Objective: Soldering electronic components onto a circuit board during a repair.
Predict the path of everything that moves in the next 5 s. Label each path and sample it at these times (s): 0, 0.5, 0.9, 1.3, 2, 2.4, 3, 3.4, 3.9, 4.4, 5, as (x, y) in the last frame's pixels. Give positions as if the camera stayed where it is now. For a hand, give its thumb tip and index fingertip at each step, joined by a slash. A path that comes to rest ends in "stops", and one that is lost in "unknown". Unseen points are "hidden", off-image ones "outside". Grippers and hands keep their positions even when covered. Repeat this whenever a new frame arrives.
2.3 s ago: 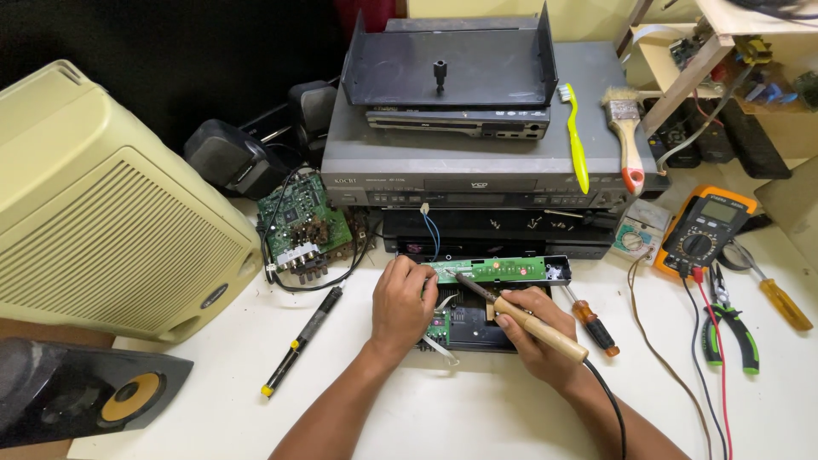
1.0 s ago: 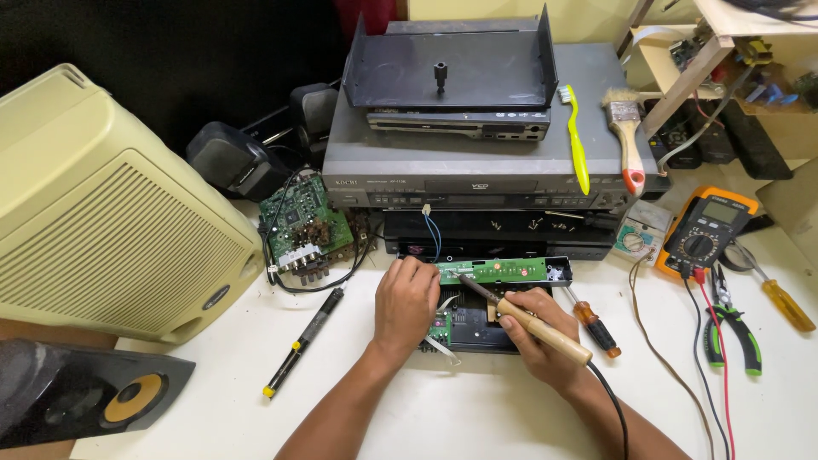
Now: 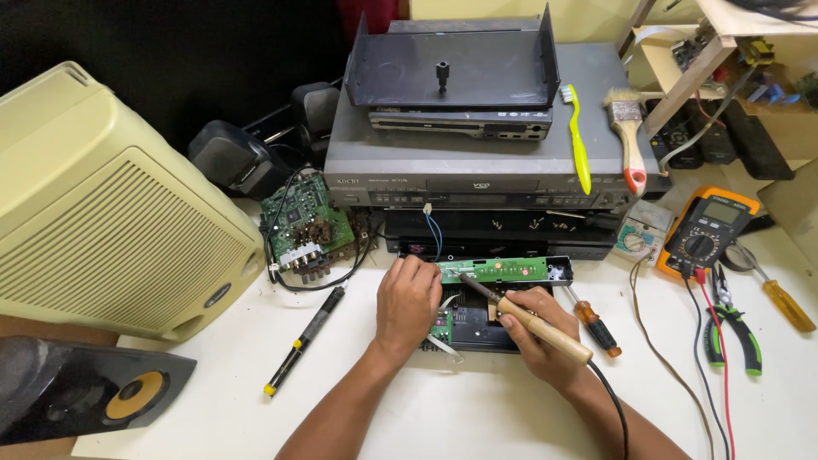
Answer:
wooden-handled soldering iron: (524, 318) (524, 318) (524, 319) (523, 319) (524, 319) (523, 319) (523, 319) (523, 319) (520, 321) (509, 329) (512, 327)
thin solder wire: hidden hidden hidden hidden hidden hidden hidden hidden (472, 302) (487, 321) (486, 320)
left hand: (438, 274)/(436, 274) (437, 275)/(435, 275) (437, 276)/(436, 276) (438, 276)/(437, 275) (438, 274)/(436, 274) (438, 274)/(437, 274) (438, 274)/(438, 275) (437, 275)/(437, 276) (472, 301)/(471, 299) (485, 322)/(487, 319) (482, 320)/(481, 321)
right hand: (506, 317)/(508, 298) (505, 318)/(508, 297) (505, 318)/(508, 298) (505, 318)/(508, 298) (504, 318)/(508, 299) (504, 318)/(507, 298) (503, 318)/(507, 298) (503, 318)/(507, 297) (508, 327)/(506, 308) (494, 331)/(495, 319) (503, 326)/(498, 317)

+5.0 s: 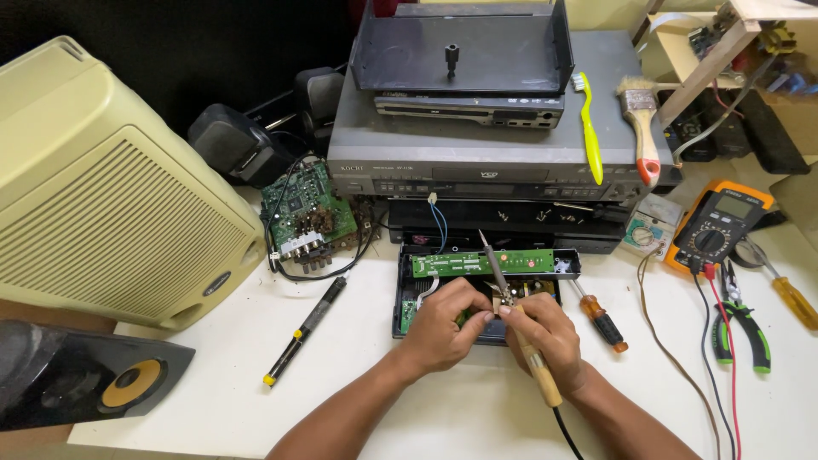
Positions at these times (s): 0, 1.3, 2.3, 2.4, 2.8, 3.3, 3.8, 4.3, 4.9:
thin solder wire: (492, 312) (435, 263) (436, 262) (436, 262) (436, 262) (437, 263) (438, 263) hidden hidden
left hand: (488, 312)/(487, 313) (429, 264)/(429, 267) (429, 263)/(427, 266) (428, 264)/(428, 267) (430, 264)/(428, 267) (431, 263)/(429, 268) (433, 264)/(432, 267) stops

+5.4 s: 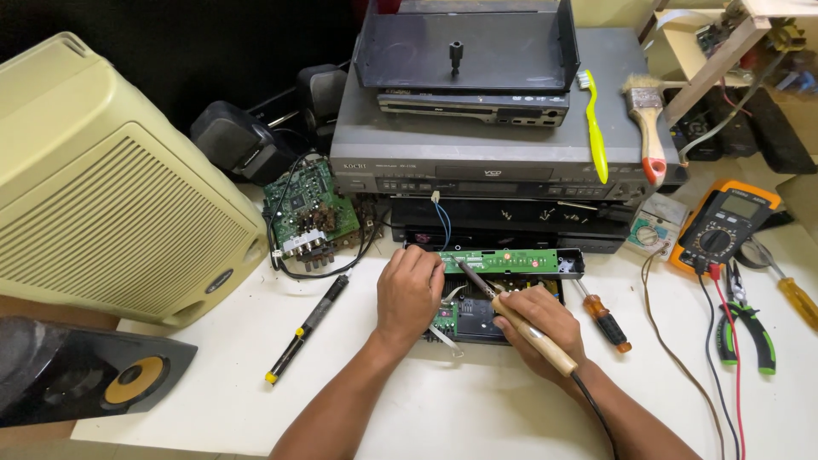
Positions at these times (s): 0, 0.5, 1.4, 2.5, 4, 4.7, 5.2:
wooden-handled soldering iron: (516, 318) (529, 309) (521, 316) (518, 315) (538, 320) (530, 318) (528, 318)
thin solder wire: hidden hidden (496, 319) (494, 316) (440, 269) stops
left hand: (442, 264)/(439, 265) (451, 271)/(449, 273) (501, 319)/(496, 316) (495, 315)/(493, 312) (435, 270)/(430, 276) stops
right hand: (498, 320)/(504, 300) (511, 324)/(511, 302) (504, 326)/(505, 316) (505, 326)/(499, 315) (529, 325)/(526, 303) (518, 322)/(520, 299) (517, 322)/(519, 299)

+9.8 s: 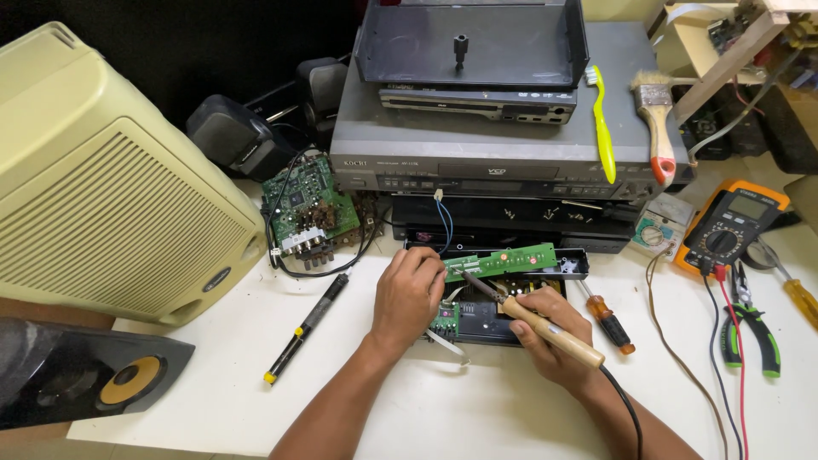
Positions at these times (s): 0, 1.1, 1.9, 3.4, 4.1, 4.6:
thin solder wire: hidden hidden (499, 334) (492, 318) (497, 320) (499, 322)
left hand: (442, 271)/(442, 269) (444, 271)/(444, 269) (505, 334)/(500, 332) (499, 328)/(479, 302) (500, 333)/(489, 312) (500, 324)/(487, 321)
right hand: (518, 325)/(520, 300) (517, 325)/(519, 299) (506, 342)/(506, 334) (511, 331)/(512, 324) (517, 334)/(513, 323) (517, 336)/(512, 324)

